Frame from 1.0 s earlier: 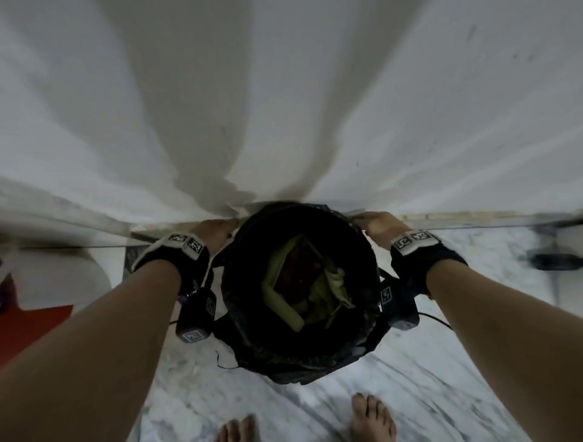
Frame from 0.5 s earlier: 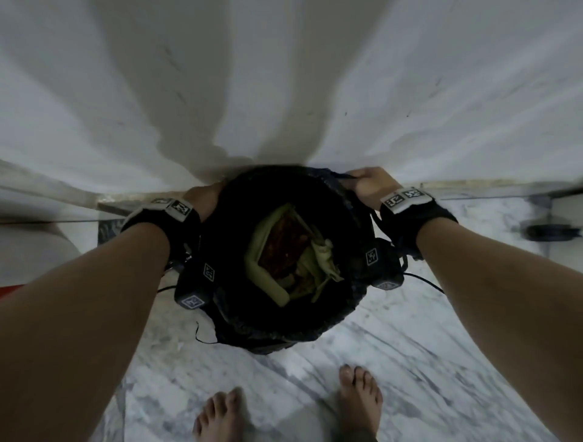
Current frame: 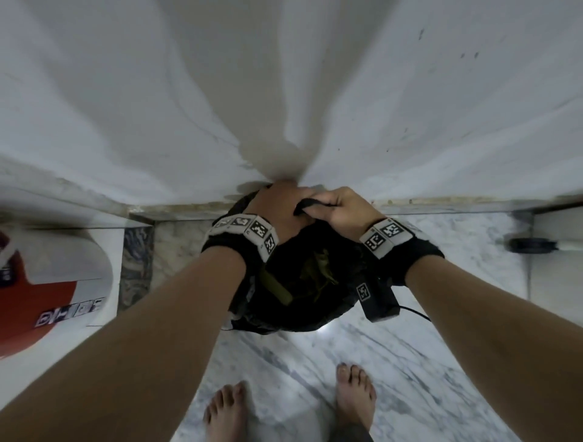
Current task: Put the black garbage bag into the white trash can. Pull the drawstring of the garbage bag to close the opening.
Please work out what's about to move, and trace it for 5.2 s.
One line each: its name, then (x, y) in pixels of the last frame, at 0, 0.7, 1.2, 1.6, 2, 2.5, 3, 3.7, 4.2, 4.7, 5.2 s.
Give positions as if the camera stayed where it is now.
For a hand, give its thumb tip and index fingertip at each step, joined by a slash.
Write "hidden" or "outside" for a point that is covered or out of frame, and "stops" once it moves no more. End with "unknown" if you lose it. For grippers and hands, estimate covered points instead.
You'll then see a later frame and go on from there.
black drawstring garbage bag: (301, 272) (290, 276) (296, 285) (317, 306) (297, 266) (282, 284) (304, 297) (297, 266) (293, 265) (295, 270) (295, 264)
left hand: (314, 218)/(317, 203) (146, 279)/(149, 271) (114, 211)/(123, 216) (321, 219)/(331, 221) (256, 173)/(261, 196) (237, 199)/(213, 223) (287, 196)/(320, 210) (218, 189)/(219, 189) (190, 226)/(200, 231) (177, 256)/(183, 250) (198, 241)/(199, 244)
right hand: (304, 209)/(296, 210) (434, 255)/(418, 254) (453, 199)/(470, 227) (318, 184)/(301, 179) (326, 199)/(324, 200) (319, 215)/(306, 204) (284, 204)/(287, 209) (342, 216)/(335, 230) (361, 241)/(368, 258) (369, 259)/(376, 270) (376, 227)/(378, 242)

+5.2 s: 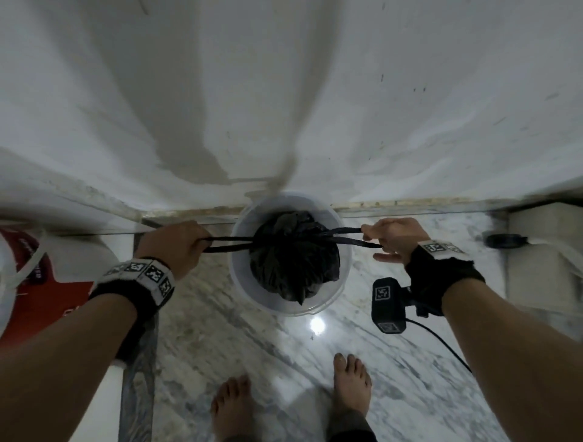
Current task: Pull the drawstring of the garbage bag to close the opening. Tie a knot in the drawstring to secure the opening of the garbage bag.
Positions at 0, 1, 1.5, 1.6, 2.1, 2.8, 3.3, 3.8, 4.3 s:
black drawstring garbage bag: (294, 255) (293, 256) (287, 259) (291, 260) (289, 277) (291, 256) stops
left hand: (211, 237)/(211, 241) (231, 223)/(219, 226) (256, 200)/(253, 206) (261, 203)/(260, 210) (307, 220)/(313, 215) (270, 213)/(267, 216) (264, 228)/(259, 228) (248, 236)/(239, 236) (249, 227)/(246, 231)
right hand: (362, 222)/(364, 235) (363, 218)/(345, 223) (310, 239)/(322, 248) (311, 222)/(315, 238) (306, 228)/(285, 204) (340, 210)/(355, 222) (377, 223)/(377, 228) (376, 231)/(376, 234) (383, 220)/(385, 217)

